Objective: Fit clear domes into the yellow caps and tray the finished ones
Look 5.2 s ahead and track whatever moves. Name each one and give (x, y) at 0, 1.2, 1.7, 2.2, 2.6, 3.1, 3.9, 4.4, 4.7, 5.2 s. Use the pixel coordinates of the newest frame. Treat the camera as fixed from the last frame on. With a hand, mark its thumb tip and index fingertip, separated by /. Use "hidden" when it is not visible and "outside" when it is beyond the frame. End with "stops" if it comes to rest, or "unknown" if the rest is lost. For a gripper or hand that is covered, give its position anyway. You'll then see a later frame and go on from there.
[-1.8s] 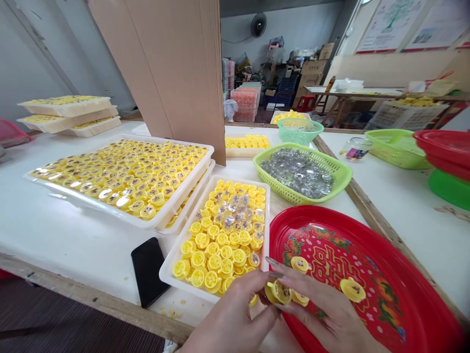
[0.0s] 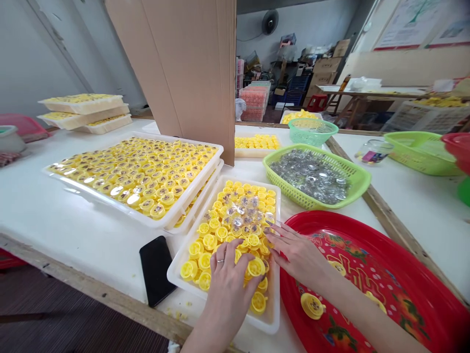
yellow cap: (256, 267) (288, 295) (292, 300) (293, 299) (293, 297) (294, 306) hidden hidden hidden (308, 249)
clear dome: hidden hidden hidden hidden hidden hidden hidden hidden (287, 260) (310, 286)
left hand: (252, 271)/(254, 260) (297, 311)/(298, 295) (297, 315)/(303, 296) (309, 314)/(302, 285) (294, 303)/(299, 277) (291, 306)/(284, 271) (243, 282)/(243, 269) (233, 278)/(231, 267) (239, 258)/(233, 250) (241, 254)/(235, 253)
right hand: (273, 246)/(261, 239) (296, 295)/(304, 300) (299, 300)/(306, 312) (302, 294)/(297, 305) (305, 304)/(297, 305) (305, 306)/(295, 310) (266, 237)/(257, 226) (272, 235)/(261, 231) (289, 258)/(287, 255) (317, 286)/(306, 292)

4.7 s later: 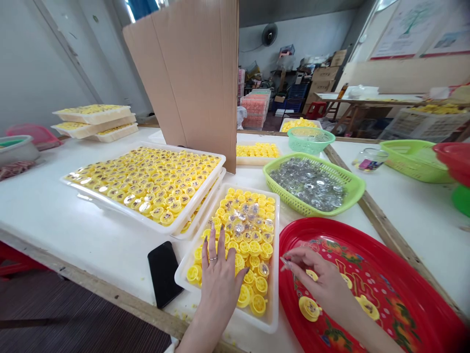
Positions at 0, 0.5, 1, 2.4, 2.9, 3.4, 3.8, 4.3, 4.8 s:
yellow cap: hidden hidden (303, 284) (313, 294) (313, 317) (353, 336) stops
yellow cap: hidden hidden hidden hidden hidden hidden hidden (247, 274) (276, 281)
clear dome: (285, 264) (305, 287) (364, 294) (316, 295) hidden hidden hidden hidden hidden
clear dome: hidden hidden hidden hidden hidden hidden hidden (268, 264) (321, 293)
left hand: (241, 262)/(235, 255) (243, 258)/(238, 257) (299, 283)/(294, 271) (315, 298)/(321, 280) (316, 324)/(308, 283) (243, 275)/(243, 266) (241, 279)/(239, 268) (246, 279)/(246, 268) (271, 287)/(279, 271)
right hand: (287, 262)/(285, 259) (310, 286)/(302, 292) (380, 294)/(356, 289) (328, 319)/(313, 292) unknown

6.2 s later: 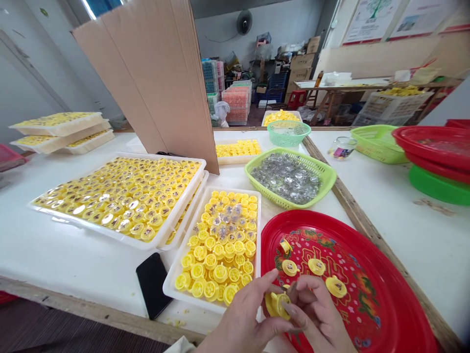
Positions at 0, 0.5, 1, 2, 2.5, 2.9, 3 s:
yellow cap: (278, 304) (281, 311) (286, 299) (323, 252) stops
yellow cap: hidden hidden hidden hidden (240, 276) (259, 288) (258, 287)
clear dome: hidden hidden hidden hidden (254, 266) (281, 279) (281, 285)
left hand: (293, 333)/(277, 274) (278, 323)/(275, 283) (277, 305)/(274, 275) (220, 276)/(221, 266) (242, 280)/(239, 260) (279, 294)/(263, 284) (278, 293)/(267, 288)
right hand: (291, 299)/(293, 294) (287, 307)/(291, 283) (291, 294)/(286, 281) (240, 237)/(240, 239) (266, 261)/(261, 254) (288, 279)/(287, 275) (288, 283)/(290, 285)

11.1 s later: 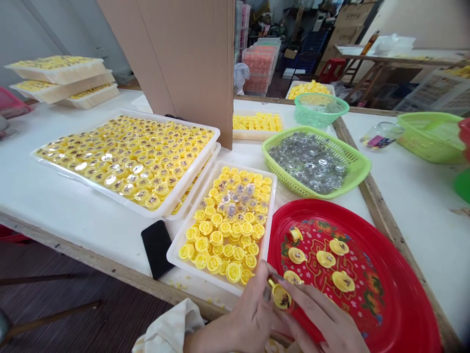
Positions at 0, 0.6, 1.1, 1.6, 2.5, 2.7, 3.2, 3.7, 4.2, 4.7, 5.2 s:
yellow cap: (281, 296) (282, 294) (285, 296) (317, 278) stops
yellow cap: hidden hidden hidden hidden (247, 262) (251, 253) (269, 265) (270, 265) (262, 270) (273, 279) (289, 277)
clear dome: hidden hidden hidden hidden (265, 207) (269, 220) (285, 257) (280, 257) (266, 266) hidden hidden
left hand: (269, 290)/(288, 275) (282, 289)/(284, 285) (286, 298)/(289, 280) (245, 279)/(245, 261) (245, 266)/(243, 260) (250, 258)/(252, 249) (283, 275)/(273, 256) (286, 284)/(271, 257) (269, 282)/(277, 266) (269, 264)/(283, 262) (285, 283)/(284, 254)
right hand: (293, 311)/(280, 284) (289, 314)/(281, 282) (292, 298)/(293, 278) (324, 273)/(320, 270) (268, 208)/(268, 209) (282, 219)/(280, 221) (299, 264)/(289, 250) (291, 272)/(282, 254) (281, 294)/(265, 269) (284, 292)/(273, 269) (301, 286)/(295, 265)

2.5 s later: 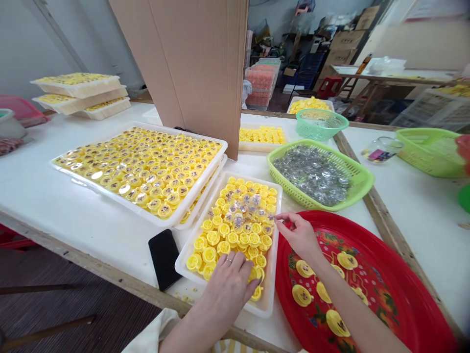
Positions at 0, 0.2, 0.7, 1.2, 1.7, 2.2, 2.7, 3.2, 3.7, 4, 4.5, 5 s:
yellow cap: (256, 275) (261, 265) (280, 277) (281, 277) (273, 282) (285, 292) (301, 290) (323, 245) (325, 249) stops
yellow cap: hidden hidden hidden hidden hidden hidden hidden hidden hidden (255, 244) (271, 270) (282, 272)
clear dome: (272, 218) (278, 231) (296, 269) (291, 269) (276, 279) hidden hidden hidden hidden hidden hidden hidden
clear dome: hidden hidden hidden hidden hidden hidden hidden hidden hidden (271, 227) (284, 264) (301, 269)
left hand: (253, 278)/(252, 272) (259, 270)/(261, 261) (294, 288)/(283, 268) (297, 298)/(280, 269) (280, 295)/(287, 280) (280, 276)/(293, 275) (296, 297)/(294, 267) (243, 250)/(250, 242) (251, 242)/(252, 243) (254, 246)/(252, 248) (266, 280)/(273, 285) (280, 281)/(282, 260)
right hand: (275, 219)/(275, 220) (291, 231)/(289, 233) (311, 277)/(300, 262) (303, 286)/(293, 266) (293, 309)/(276, 282) (296, 306)/(283, 282) (312, 301)/(306, 278) (323, 249)/(318, 233) (265, 226)/(273, 225) (271, 223)/(277, 226) (294, 272)/(288, 264) (309, 277)/(303, 268)

